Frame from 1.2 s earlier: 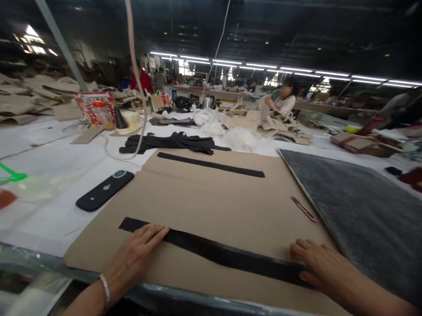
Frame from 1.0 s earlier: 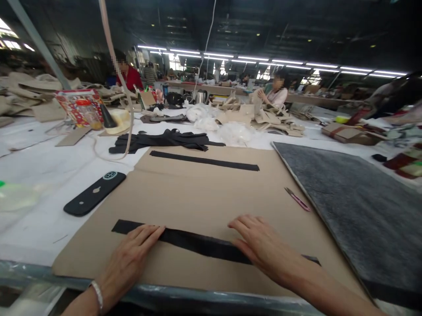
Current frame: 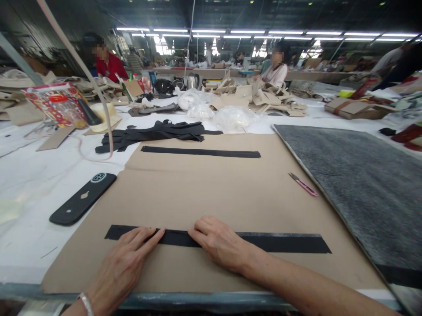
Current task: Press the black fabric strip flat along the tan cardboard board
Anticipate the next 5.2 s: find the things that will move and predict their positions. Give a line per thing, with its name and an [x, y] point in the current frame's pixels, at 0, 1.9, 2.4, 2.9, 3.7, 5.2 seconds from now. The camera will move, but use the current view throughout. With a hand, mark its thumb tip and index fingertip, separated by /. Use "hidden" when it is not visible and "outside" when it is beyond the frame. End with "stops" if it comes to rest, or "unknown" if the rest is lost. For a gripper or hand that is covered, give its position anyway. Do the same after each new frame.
black fabric strip: [214, 240] hidden hidden [222, 237] [213, 241] [191, 234]

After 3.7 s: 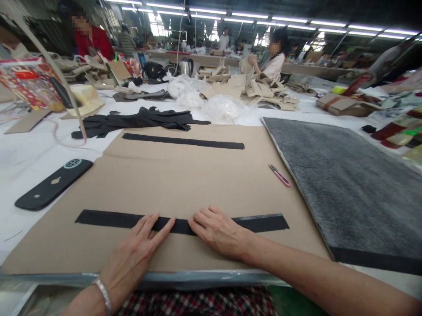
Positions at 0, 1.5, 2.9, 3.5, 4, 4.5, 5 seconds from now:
black fabric strip: [183, 226] [160, 218] [159, 218] [165, 218] [166, 218] [162, 217] [159, 217]
left hand: [146, 237]/[173, 219] [171, 230]/[188, 218] [180, 237]/[199, 225] [188, 249]/[208, 234] [186, 249]/[209, 235] [176, 234]/[190, 220] [168, 232]/[191, 221]
right hand: [197, 229]/[194, 228] [201, 231]/[201, 229] [223, 238]/[220, 236] [212, 232]/[217, 232] [216, 218]/[217, 223] [206, 225]/[208, 226] [215, 232]/[217, 234]

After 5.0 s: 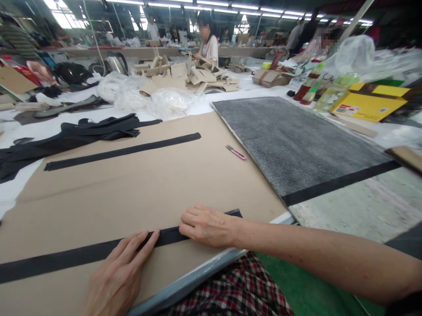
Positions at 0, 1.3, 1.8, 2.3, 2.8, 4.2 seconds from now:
black fabric strip: [112, 249] [145, 243] [163, 241] [171, 239] [176, 239] [120, 251]
left hand: [134, 258]/[158, 233] [146, 246]/[177, 228] [185, 238]/[207, 223] [194, 234]/[217, 220] [202, 235]/[225, 219] [156, 253]/[173, 229]
right hand: [185, 233]/[189, 233] [223, 227]/[222, 227] [228, 227]/[227, 226] [242, 224]/[241, 225] [257, 223]/[252, 221] [218, 242]/[201, 227]

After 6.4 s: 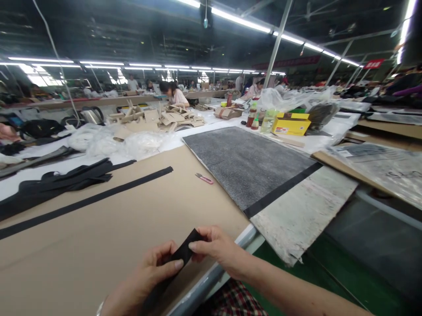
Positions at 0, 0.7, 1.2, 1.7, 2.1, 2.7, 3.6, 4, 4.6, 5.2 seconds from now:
black fabric strip: [146, 303] outside outside outside outside outside outside outside outside [119, 298]
left hand: [185, 262]/[183, 267] [156, 263]/[162, 254] [152, 268]/[160, 263] [153, 271]/[161, 263] [152, 271]/[161, 264] [155, 262]/[160, 266] [163, 266]/[167, 269] [168, 263]/[172, 256] [172, 258]/[173, 268] [181, 302]/[182, 278]
right hand: [191, 247]/[190, 250] [166, 264]/[160, 266] [165, 267]/[167, 273] [167, 266]/[164, 267] [169, 268]/[165, 270] [169, 275]/[171, 270] [173, 275]/[176, 281] [174, 275]/[176, 279] [176, 282]/[177, 285] [203, 241]/[207, 243]

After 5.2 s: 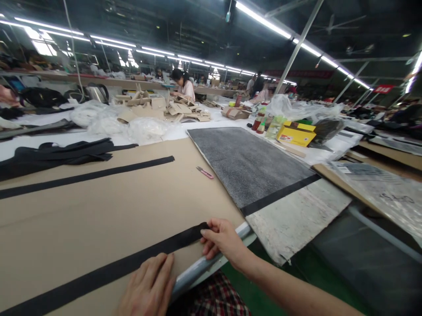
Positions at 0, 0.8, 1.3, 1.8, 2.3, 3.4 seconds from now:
black fabric strip: [112, 271] [99, 268] [116, 263] [118, 261] [121, 258] [115, 262]
left hand: [171, 283]/[175, 262] [138, 285]/[149, 262] [167, 251]/[177, 237] [166, 253]/[177, 239] [165, 256]/[179, 238] [163, 263]/[178, 242]
right hand: [199, 230]/[202, 233] [194, 241]/[187, 234] [189, 236]/[183, 232] [193, 233]/[188, 237] [191, 238]/[191, 239] [203, 242]/[190, 236]

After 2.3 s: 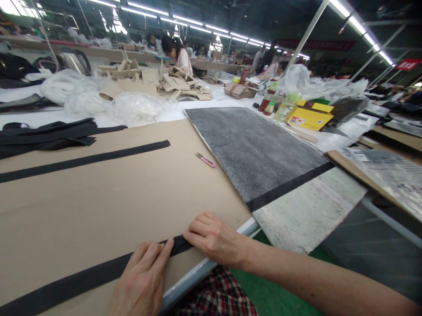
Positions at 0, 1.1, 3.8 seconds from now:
black fabric strip: [99, 274] [91, 278] [55, 226]
right hand: [189, 241]/[190, 240] [203, 245]/[188, 238] [160, 225]/[156, 223]

